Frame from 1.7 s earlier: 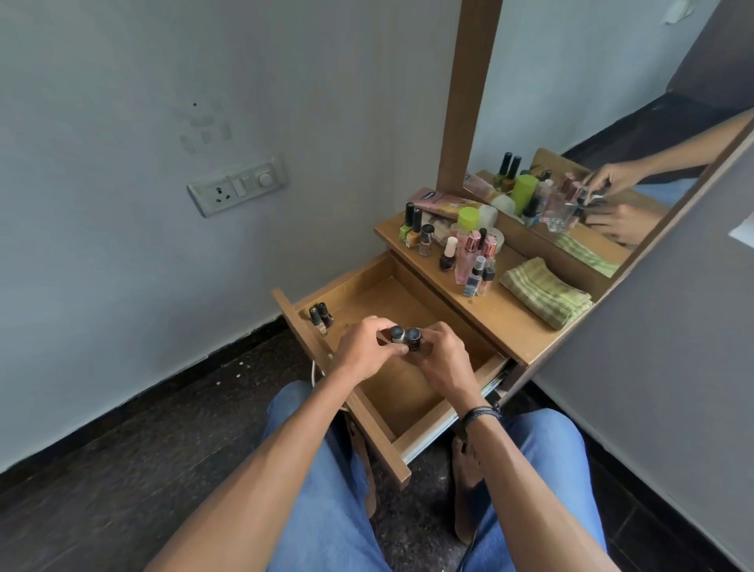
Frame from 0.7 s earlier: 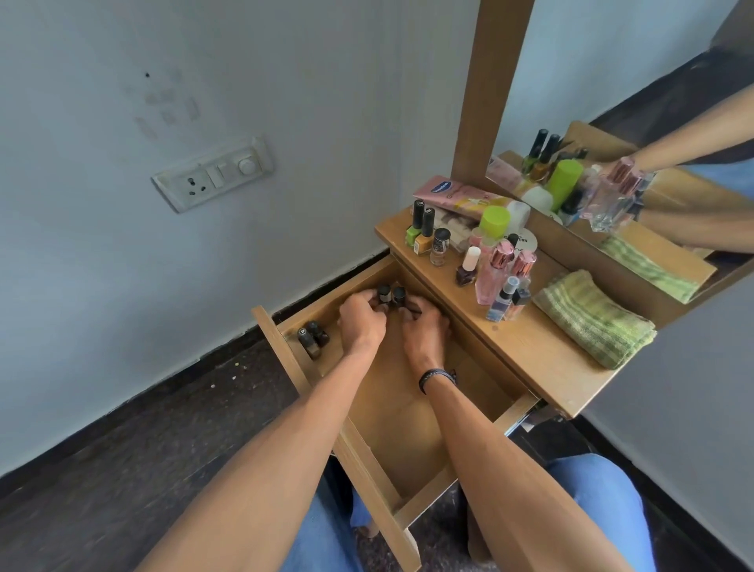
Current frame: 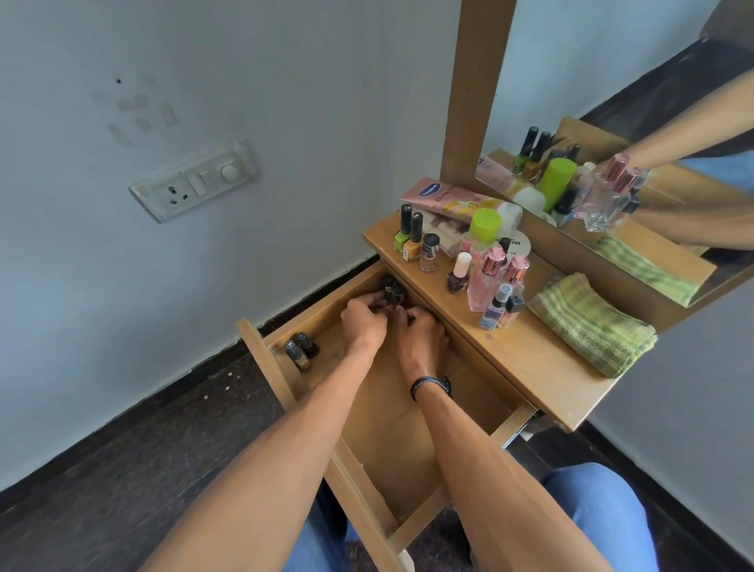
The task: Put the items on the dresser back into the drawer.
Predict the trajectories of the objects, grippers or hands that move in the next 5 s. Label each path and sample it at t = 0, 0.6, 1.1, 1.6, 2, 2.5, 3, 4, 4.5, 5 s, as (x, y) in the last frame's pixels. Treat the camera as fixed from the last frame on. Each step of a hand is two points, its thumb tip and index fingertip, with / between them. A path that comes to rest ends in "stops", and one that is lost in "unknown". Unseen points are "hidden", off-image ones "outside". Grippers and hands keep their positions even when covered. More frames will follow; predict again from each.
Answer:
small glitter jar with black cap: (429, 252) (429, 252) (429, 248) (428, 248) (355, 291) (371, 295) stops
left hand: (383, 311)/(383, 295) (375, 326)/(373, 303) (428, 263)/(415, 252) (438, 257)/(420, 250) (368, 297)/(355, 297) (379, 301)/(371, 300) (374, 300)/(369, 295) (370, 313)/(372, 305) (384, 311)/(387, 297) (468, 290)/(457, 268)
right hand: (402, 306)/(398, 327) (402, 321)/(397, 335) (415, 350)/(406, 350) (425, 353)/(418, 353) (421, 351)/(413, 351) (403, 344)/(409, 319) (400, 339)/(411, 305) (396, 337)/(401, 301) (419, 346)/(412, 329) (490, 356)/(479, 341)

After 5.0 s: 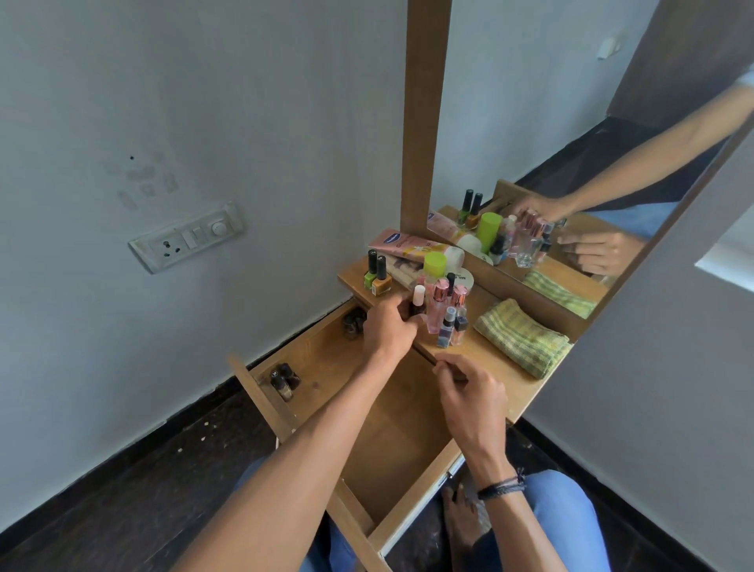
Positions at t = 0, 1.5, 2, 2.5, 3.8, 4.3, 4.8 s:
dark nail polish with white cap: (417, 303) (319, 368) (299, 367) stops
green nail polish with black cap: (371, 272) (371, 272) (371, 272) (371, 272) (324, 361) (299, 383) (297, 381)
orange nail polish with black cap: (382, 278) (382, 278) (382, 278) (382, 278) (338, 349) (313, 378) (318, 376)
left hand: (425, 316)/(416, 299) (262, 367)/(272, 345) (266, 373)/(275, 347) (276, 370)/(278, 351) (265, 368)/(273, 349) stops
right hand: (445, 366)/(435, 355) (319, 366)/(322, 361) (314, 376)/(301, 361) (334, 359)/(324, 351) (323, 352)/(331, 341) (299, 383)/(307, 376) (311, 386)/(316, 372)

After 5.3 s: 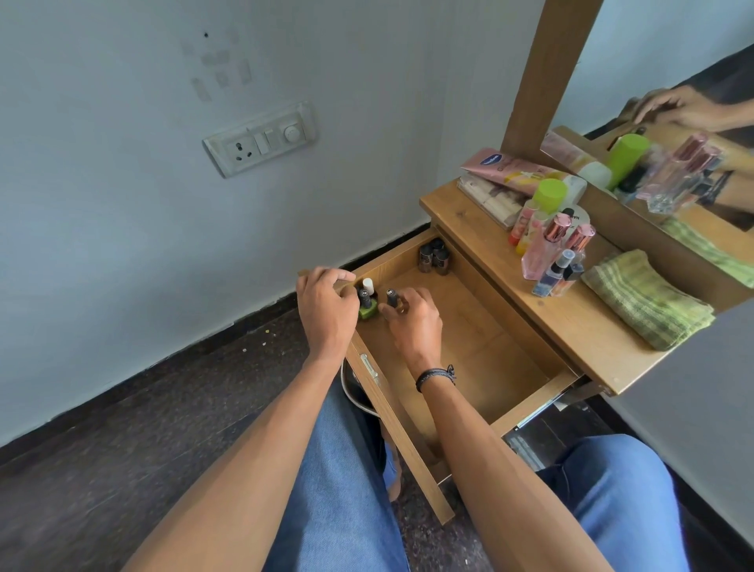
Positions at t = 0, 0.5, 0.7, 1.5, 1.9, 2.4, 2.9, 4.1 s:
green nail polish with black cap: (366, 305) (361, 299) (362, 300) (365, 308) (363, 309) (363, 315) (361, 326) (360, 323)
orange nail polish with black cap: (394, 300) (393, 301) (393, 301) (380, 302) (375, 300) (373, 306) (370, 317) (365, 312)
left hand: (345, 291)/(354, 279) (365, 304)/(369, 293) (367, 302)/(370, 292) (369, 299)/(368, 290) (366, 300)/(370, 289) (340, 285)/(359, 281) (345, 289)/(361, 284) (334, 285)/(350, 273)
right hand: (384, 305)/(391, 298) (382, 306)/(388, 301) (382, 306)/(388, 301) (384, 318)/(378, 291) (386, 324)/(375, 303) (369, 329)/(372, 303) (374, 340)/(368, 315) (394, 322)/(385, 296)

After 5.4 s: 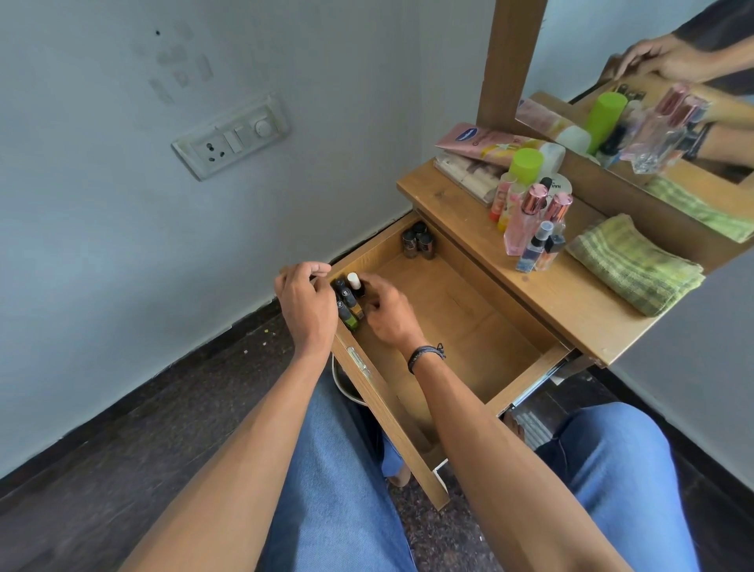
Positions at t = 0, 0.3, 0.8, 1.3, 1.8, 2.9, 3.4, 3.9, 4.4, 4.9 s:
left hand: (317, 281)/(330, 266) (319, 280)/(329, 266) (322, 278)/(329, 266) (321, 278)/(331, 266) (313, 280)/(328, 264) (315, 281)/(328, 265) (317, 280)/(329, 265) (318, 276)/(332, 266) (393, 351)/(412, 329) (410, 363)/(422, 339)
right hand: (373, 312)/(357, 279) (379, 305)/(362, 286) (374, 303)/(362, 291) (368, 302)/(359, 278) (367, 291)/(360, 280) (360, 334)/(355, 298) (354, 331)/(357, 298) (412, 331)/(416, 314) (447, 382)/(439, 380) (459, 386)/(453, 394)

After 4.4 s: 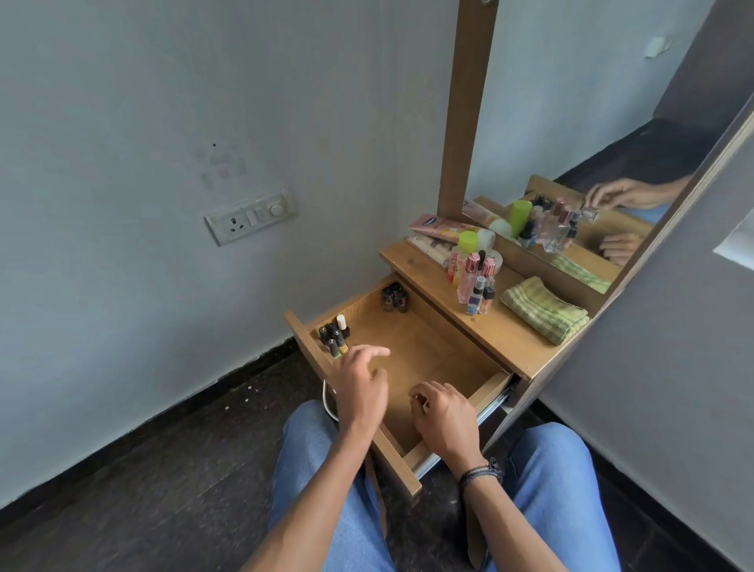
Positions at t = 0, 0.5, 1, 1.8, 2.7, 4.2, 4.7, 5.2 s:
small blue spray bottle: (476, 296) (476, 296) (476, 296) (476, 296) (475, 292) (471, 306) (412, 379) (406, 410)
small clear bottle with black cap: (487, 298) (487, 298) (487, 298) (487, 298) (488, 298) (482, 311) (423, 381) (418, 415)
left hand: (376, 371)/(390, 353) (389, 383)/(398, 366) (421, 354)/(427, 341) (460, 310)/(455, 286) (467, 309)/(468, 285) (474, 321)/(467, 304) (420, 393)/(411, 377) (392, 408)/(400, 407)
right hand: (418, 402)/(412, 400) (427, 405)/(423, 413) (484, 341)/(483, 327) (480, 307)/(495, 275) (482, 300)/(500, 274) (487, 313)/(487, 303) (429, 390)/(421, 373) (427, 419)/(419, 409)

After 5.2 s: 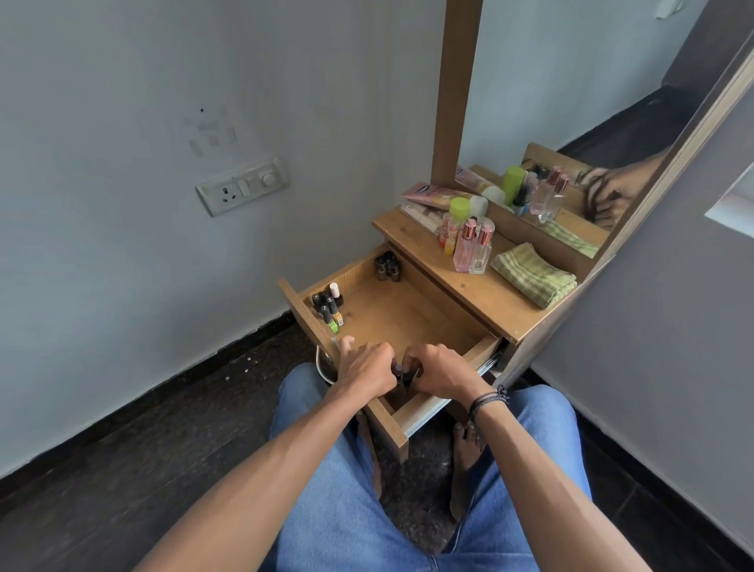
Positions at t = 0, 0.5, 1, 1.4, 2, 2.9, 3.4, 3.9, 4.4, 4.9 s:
pink perfume bottle with pink cap: (465, 246) (465, 246) (465, 246) (465, 246) (465, 246) (460, 250) (419, 324) (405, 377) (400, 390) (399, 396)
clear perfume bottle with pink cap: (482, 249) (482, 249) (482, 249) (482, 249) (482, 249) (473, 260) (448, 322) (429, 348) (418, 363) (415, 376)
left hand: (383, 371)/(391, 370) (385, 380)/(387, 374) (385, 380)/(384, 364) (385, 380)/(384, 368) (388, 343)/(399, 334) (474, 267)/(460, 243) (427, 337)/(425, 312) (410, 393)/(418, 360) (406, 402)/(407, 383) (381, 389)/(401, 361)
right hand: (417, 382)/(409, 372) (416, 385)/(404, 380) (410, 381)/(403, 376) (406, 383)/(398, 377) (467, 280)/(464, 279) (472, 277)/(472, 257) (449, 340)/(447, 316) (426, 363)/(428, 347) (418, 379)/(422, 359) (414, 384)/(418, 374)

